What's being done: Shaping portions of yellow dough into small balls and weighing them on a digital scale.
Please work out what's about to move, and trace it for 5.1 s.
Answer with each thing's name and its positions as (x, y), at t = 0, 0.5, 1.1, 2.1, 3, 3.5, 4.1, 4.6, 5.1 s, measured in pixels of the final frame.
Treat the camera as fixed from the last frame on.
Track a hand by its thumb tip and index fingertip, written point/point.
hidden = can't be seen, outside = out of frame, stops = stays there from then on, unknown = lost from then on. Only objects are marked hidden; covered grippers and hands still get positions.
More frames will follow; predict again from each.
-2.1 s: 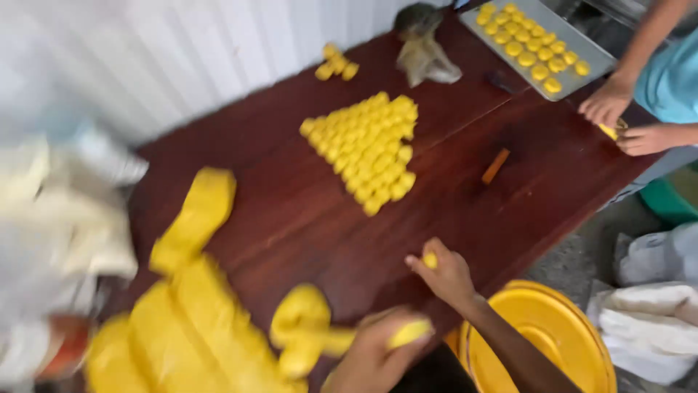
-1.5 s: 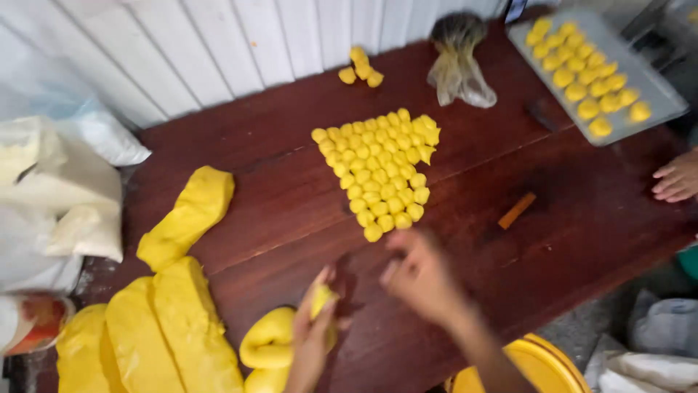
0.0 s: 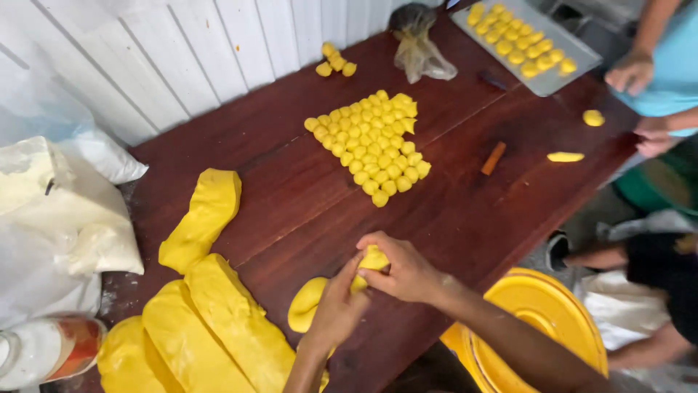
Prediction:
long yellow dough rope: (313, 303) (315, 295) (309, 309) (308, 285) (302, 303) (332, 266) (331, 285) (348, 260) (347, 270)
small yellow dough ball: (374, 258) (428, 206) hidden hidden hidden hidden hidden hidden hidden
small yellow dough ball: hidden hidden hidden hidden (359, 277) (433, 135) hidden hidden hidden
small yellow dough ball: hidden hidden hidden hidden hidden hidden (364, 242) (437, 220) (429, 145)
left hand: (364, 294)/(367, 254) (354, 269)/(354, 262) (337, 274)/(325, 254) (331, 273)/(334, 272) (354, 304)/(361, 292) (365, 260)/(363, 254) (361, 272)/(353, 228) (366, 250)/(369, 243) (351, 247)/(337, 229)
right hand: (366, 272)/(363, 246) (433, 195)/(428, 205) (381, 234)/(375, 210) (436, 149)/(433, 137) (343, 284)/(345, 274) (438, 140)/(435, 129) (356, 259)/(356, 239) (416, 224)/(428, 231) (416, 179)/(423, 173)

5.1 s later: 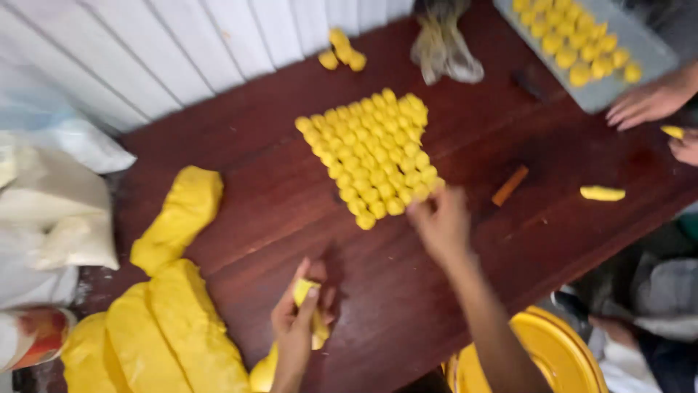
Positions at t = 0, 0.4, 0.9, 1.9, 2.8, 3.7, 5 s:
long yellow dough rope: (305, 322) (297, 316) (310, 294) (277, 355) (324, 272) (317, 287) (309, 303)
left hand: (314, 295)/(305, 264) (325, 333)/(323, 314) (357, 270)/(356, 255) (357, 334)/(356, 303) (333, 229)/(333, 215) (359, 259)/(364, 246) (350, 270)/(355, 260)
right hand: (414, 209)/(426, 200) (311, 309)/(298, 274) (395, 215)/(412, 212) (323, 321)/(329, 303) (464, 148)/(466, 114) (428, 221)/(433, 219) (423, 257)/(433, 257)

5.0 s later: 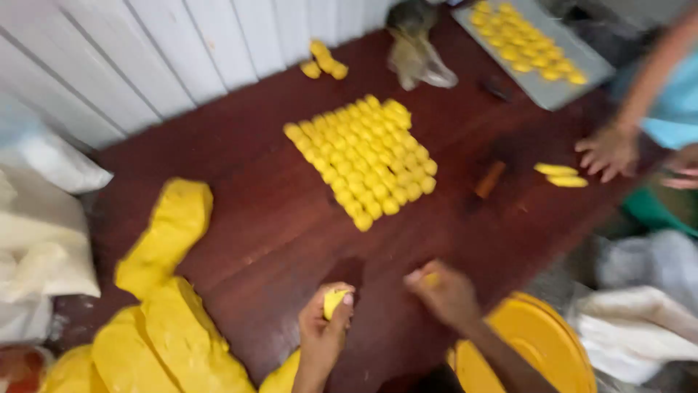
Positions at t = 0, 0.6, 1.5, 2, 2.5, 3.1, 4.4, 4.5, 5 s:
long yellow dough rope: (305, 344) (303, 334) (332, 340) stops
small yellow dough ball: hidden hidden (403, 310) outside outside outside outside outside outside
left hand: (347, 302)/(351, 292) (363, 254)/(342, 230) outside/(291, 353) outside outside outside outside outside outside
right hand: (414, 283)/(422, 283) (399, 233)/(387, 212) (396, 298)/(401, 310) outside outside outside outside outside outside

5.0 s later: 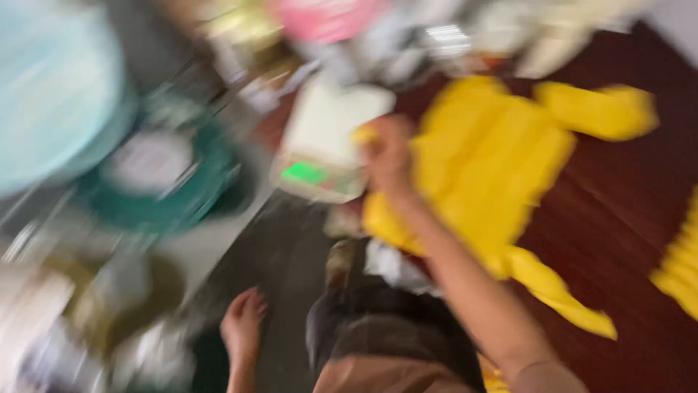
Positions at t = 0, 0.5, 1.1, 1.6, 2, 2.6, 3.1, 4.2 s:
long yellow dough rope: (558, 293) (558, 293) (558, 293) (576, 296) (632, 340) (656, 338) (669, 326) (688, 368)
small yellow dough ball: (364, 135) (590, 351) hidden hidden hidden hidden hidden hidden
right hand: (368, 144)/(371, 128) (579, 347)/(592, 335) outside (587, 322)/(600, 308) (609, 378)/(632, 367) (630, 352)/(675, 347) (645, 273)/outside outside

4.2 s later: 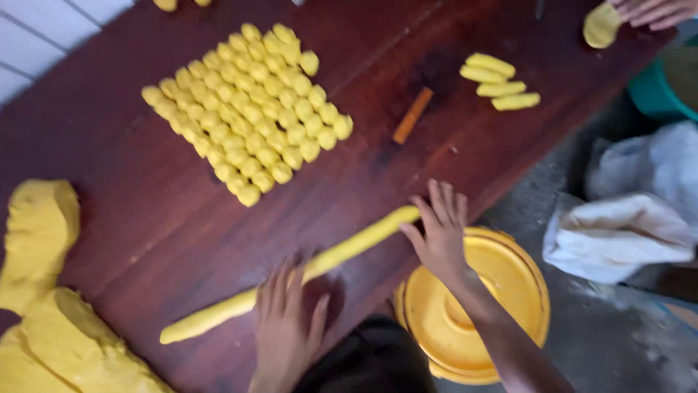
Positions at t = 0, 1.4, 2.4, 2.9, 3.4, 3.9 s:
long yellow dough rope: (300, 273) (293, 306) (229, 315) (257, 289) (275, 278) (228, 292)
small yellow dough ball: hidden hidden (248, 328) (331, 160) (331, 95) hidden
left hand: (330, 305)/(305, 269) (289, 280)/(291, 274) (253, 336)/(268, 331) (268, 249)/(272, 240) (253, 235)/(259, 229) (259, 285)/(259, 243)
right hand: (401, 230)/(415, 201) (338, 106)/(338, 89) (238, 335)/(237, 320) (337, 158)/(332, 153) (328, 104)/(335, 93) (253, 265)/(250, 244)

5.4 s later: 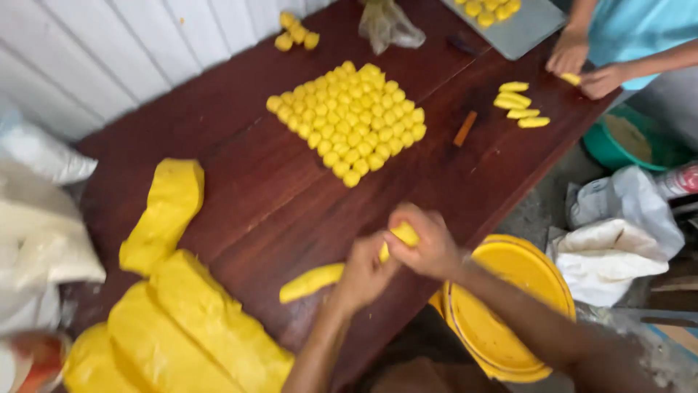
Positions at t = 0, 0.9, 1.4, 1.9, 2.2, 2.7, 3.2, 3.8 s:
long yellow dough rope: (333, 274) (331, 254) (294, 267) (308, 283) (333, 243) (325, 210) (304, 239) (317, 229)
small yellow dough ball: (405, 234) (430, 108) (430, 108) (430, 108) (430, 108) (430, 108) (430, 108) hidden
small yellow dough ball: hidden hidden hidden (366, 234) (402, 182) (366, 37) (357, 32) (357, 32)
small yellow dough ball: hidden hidden hidden hidden hidden hidden (347, 177) (399, 120)
left hand: (403, 251)/(404, 246) (355, 223)/(359, 222) (334, 247)/(338, 235) (371, 266)/(366, 224) (389, 209)/(391, 207) (333, 210)/(334, 208) (339, 199)/(333, 178) (319, 217)/(319, 212)
right hand: (387, 232)/(393, 223) (503, 127)/(504, 124) (436, 308)/(425, 289) (359, 251)/(360, 222) (381, 187)/(388, 179) (363, 45)/(365, 33) (336, 201)/(333, 183) (402, 111)/(396, 118)

